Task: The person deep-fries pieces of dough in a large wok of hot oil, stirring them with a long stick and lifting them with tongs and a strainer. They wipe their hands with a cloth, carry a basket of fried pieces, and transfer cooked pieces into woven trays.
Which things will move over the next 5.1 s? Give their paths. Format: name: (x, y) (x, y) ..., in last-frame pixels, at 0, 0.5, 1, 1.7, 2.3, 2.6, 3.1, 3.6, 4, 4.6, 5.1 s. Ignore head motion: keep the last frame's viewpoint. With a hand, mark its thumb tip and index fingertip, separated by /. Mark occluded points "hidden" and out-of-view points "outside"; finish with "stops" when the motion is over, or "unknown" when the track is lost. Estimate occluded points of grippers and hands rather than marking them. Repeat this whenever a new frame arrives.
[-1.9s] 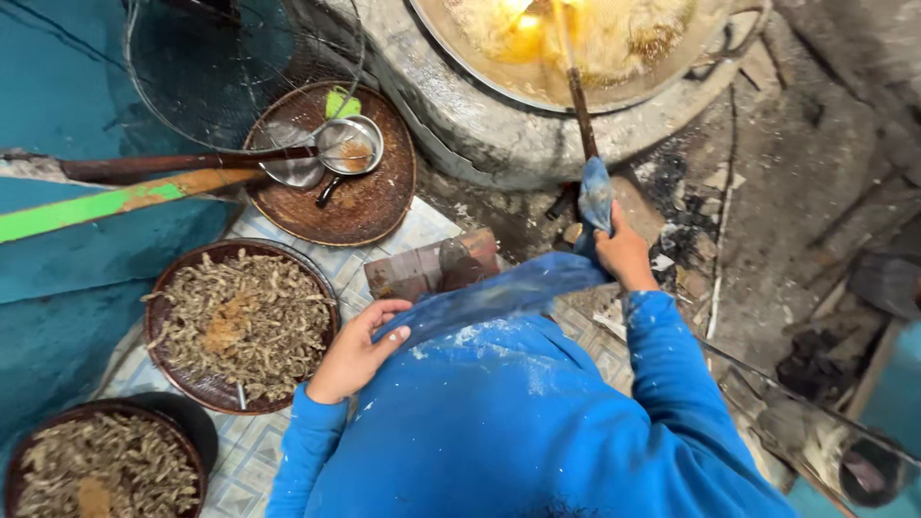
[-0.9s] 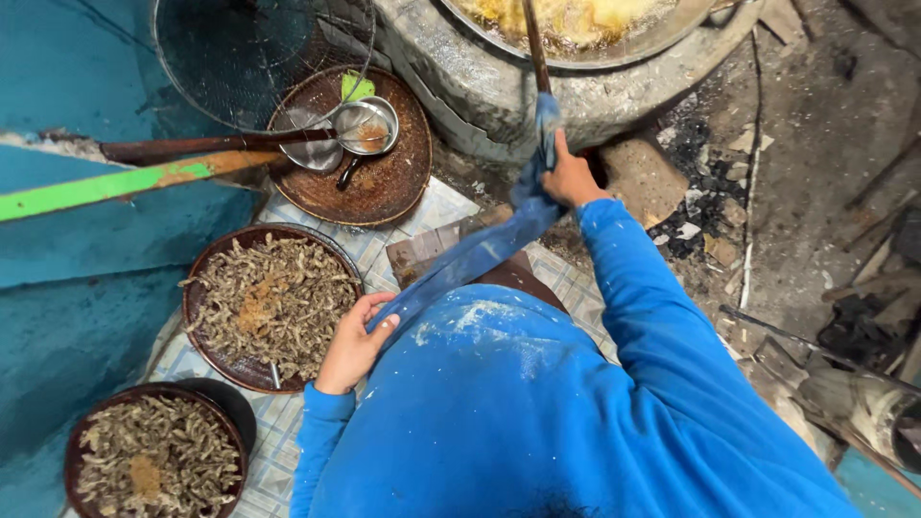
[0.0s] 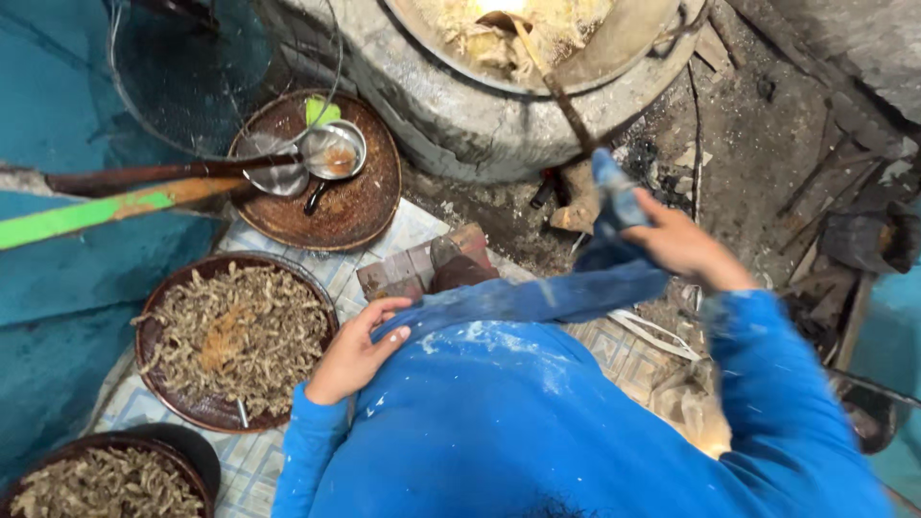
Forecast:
long wooden-handled stirring spatula: (561, 98) (541, 48) (591, 36) (562, 128) (556, 102) (547, 54) (514, 14) (523, 109) (581, 132) (515, 53) (503, 5)
blue cloth: (561, 295) (505, 224) (530, 194) (520, 319) (533, 285) (505, 240) (466, 194) (509, 292) (607, 332) (491, 248) (474, 195)
left hand: (408, 334)/(410, 307) (402, 287)/(399, 263) (442, 263)/(440, 238) (365, 373)/(366, 344) (393, 325)/(393, 295) (405, 300)/(401, 278) (398, 306)/(393, 285) (372, 355)/(370, 331) (404, 360)/(410, 330) (382, 309)/(380, 293) (396, 310)/(404, 270)
right hand: (625, 238)/(637, 192) (549, 162)/(560, 123) (591, 135)/(608, 93) (599, 273)/(615, 223) (600, 240)/(618, 200) (551, 183)/(571, 143) (498, 116)/(527, 67) (552, 244)/(562, 191) (683, 295)/(685, 237) (524, 187)/(542, 148) (500, 129)/(522, 80)

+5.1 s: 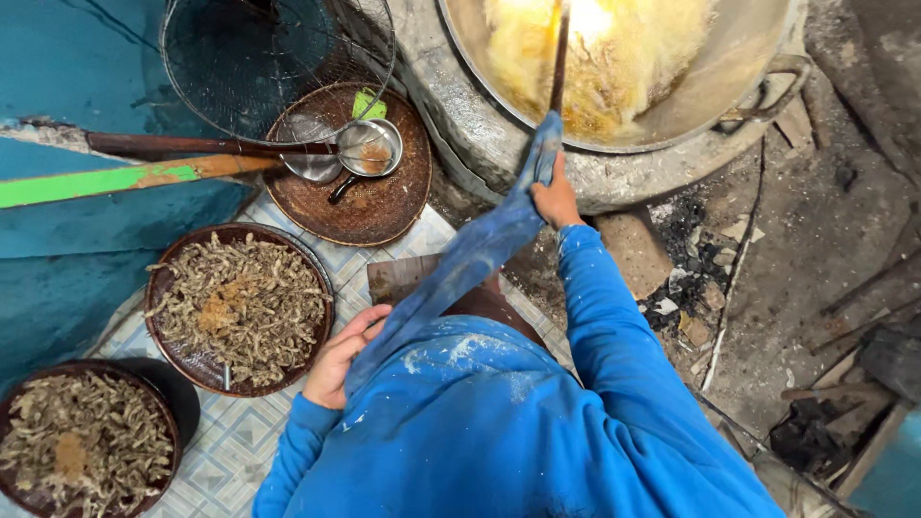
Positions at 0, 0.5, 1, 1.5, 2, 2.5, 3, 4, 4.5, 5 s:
long wooden-handled stirring spatula: (560, 58) (541, 180) (571, 217) (563, 103) (629, 92) (615, 187) (651, 232) (571, 53) (527, 130) (583, 210)
blue cloth: (482, 245) (465, 343) (517, 424) (481, 286) (521, 258) (498, 344) (584, 452) (483, 247) (464, 319) (553, 438)
left hand: (371, 347)/(391, 307) (322, 395)/(343, 360) (309, 388)/(334, 362) (343, 363)/(356, 345) (421, 337)/(436, 324) (375, 380)/(398, 366) (367, 420)/(395, 412) (392, 327)/(402, 325) (361, 397)/(377, 393) (361, 451)/(386, 451)
right hand: (529, 180)/(563, 135) (526, 302)/(558, 255) (598, 397)/(624, 340) (525, 220)/(557, 183) (603, 178)/(628, 137) (586, 303)/(619, 262) (710, 418)/(743, 364) (538, 162)/(576, 116) (525, 268)/(555, 218) (664, 397)/(680, 338)

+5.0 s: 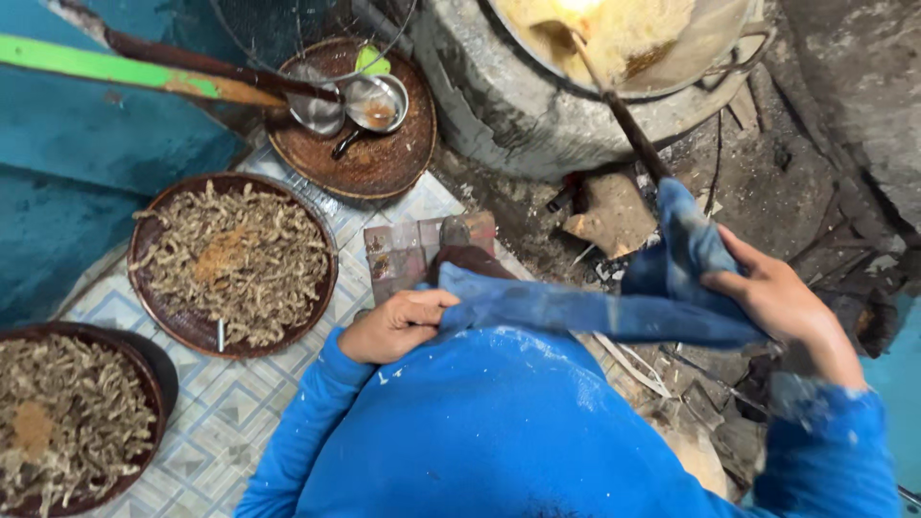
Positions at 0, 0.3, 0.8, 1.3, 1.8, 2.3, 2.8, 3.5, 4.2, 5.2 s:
long wooden-handled stirring spatula: (622, 115) (597, 97) (584, 27) (522, 66) hidden hidden hidden hidden hidden hidden
blue cloth: (612, 312) (557, 277) (536, 181) (501, 232) (425, 240) (297, 392) outside outside outside hidden
left hand: (429, 334)/(457, 328) (430, 293)/(456, 276) (484, 245)/(496, 231) (471, 296)/(468, 226) (411, 351)/(356, 295) (295, 514)/(283, 483) outside outside outside unknown
right hand: (702, 276)/(708, 230) (617, 234)/(637, 191) (559, 125)/(585, 82) (489, 168)/(488, 136) (411, 270)/(382, 256) (360, 366)/(352, 377) outside outside unknown

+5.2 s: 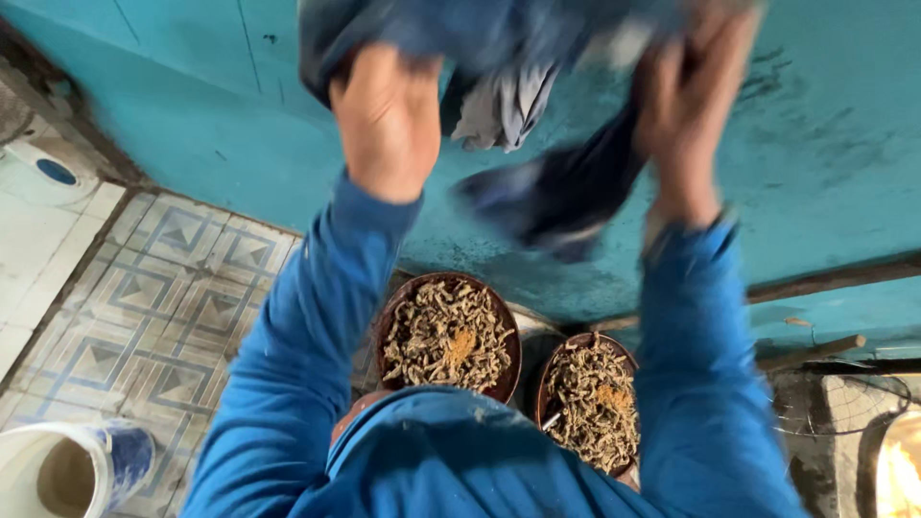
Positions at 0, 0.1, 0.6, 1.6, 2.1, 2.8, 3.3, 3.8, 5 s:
round reddish-brown woven basket: (448, 340) (448, 340) (448, 340) (431, 354) (233, 312) outside outside outside hidden

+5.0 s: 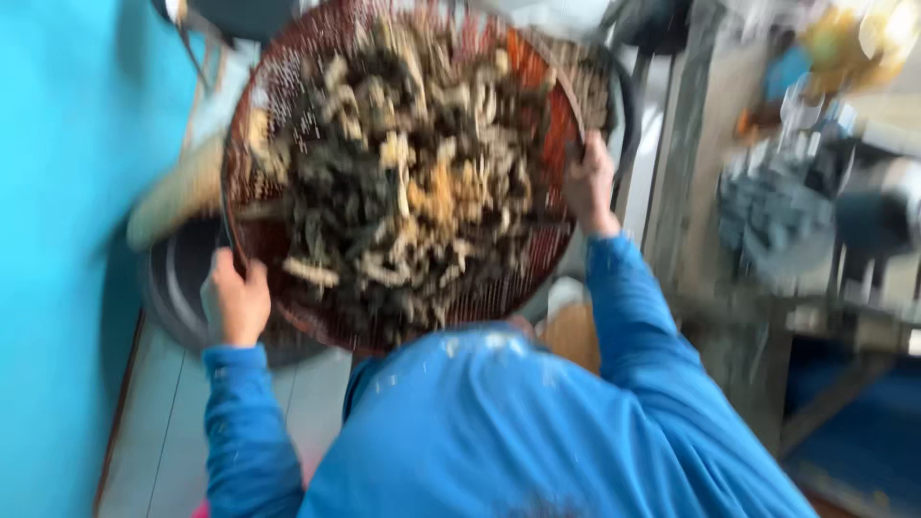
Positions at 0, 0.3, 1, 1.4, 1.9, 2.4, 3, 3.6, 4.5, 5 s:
round reddish-brown woven basket: (406, 173) (420, 27) outside outside outside outside outside outside outside outside
left hand: (256, 259)/(245, 260) (259, 71)/(251, 71) outside outside outside outside outside outside outside outside
right hand: (575, 147)/(582, 156) (584, 31)/(589, 46) outside outside outside outside outside outside outside outside

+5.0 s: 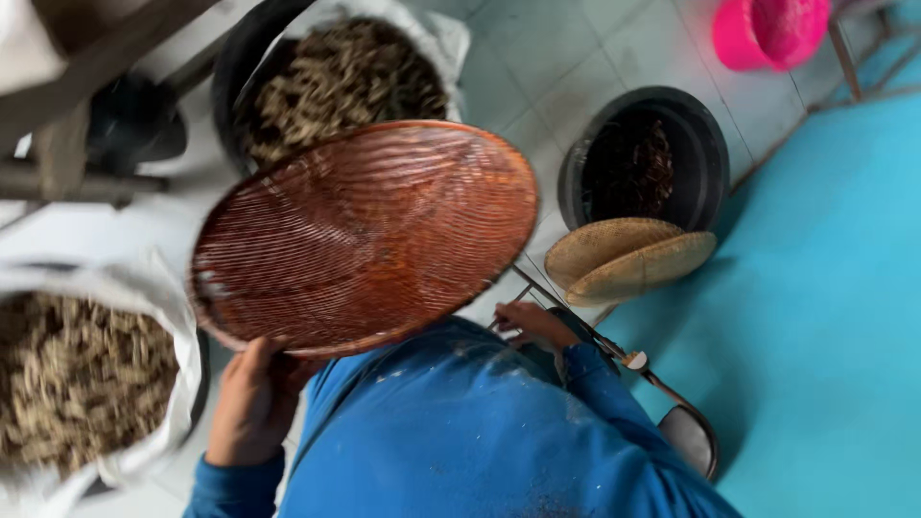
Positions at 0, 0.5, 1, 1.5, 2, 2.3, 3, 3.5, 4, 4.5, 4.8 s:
round reddish-brown woven basket: (364, 237) (520, 112) outside outside outside outside outside outside outside stops
left hand: (265, 335)/(291, 327) (528, 45)/(534, 42) outside outside outside outside outside outside outside outside outside
right hand: (498, 316)/(496, 330) (584, 242)/(575, 261) (715, 73)/(687, 100) outside outside outside outside outside outside outside outside

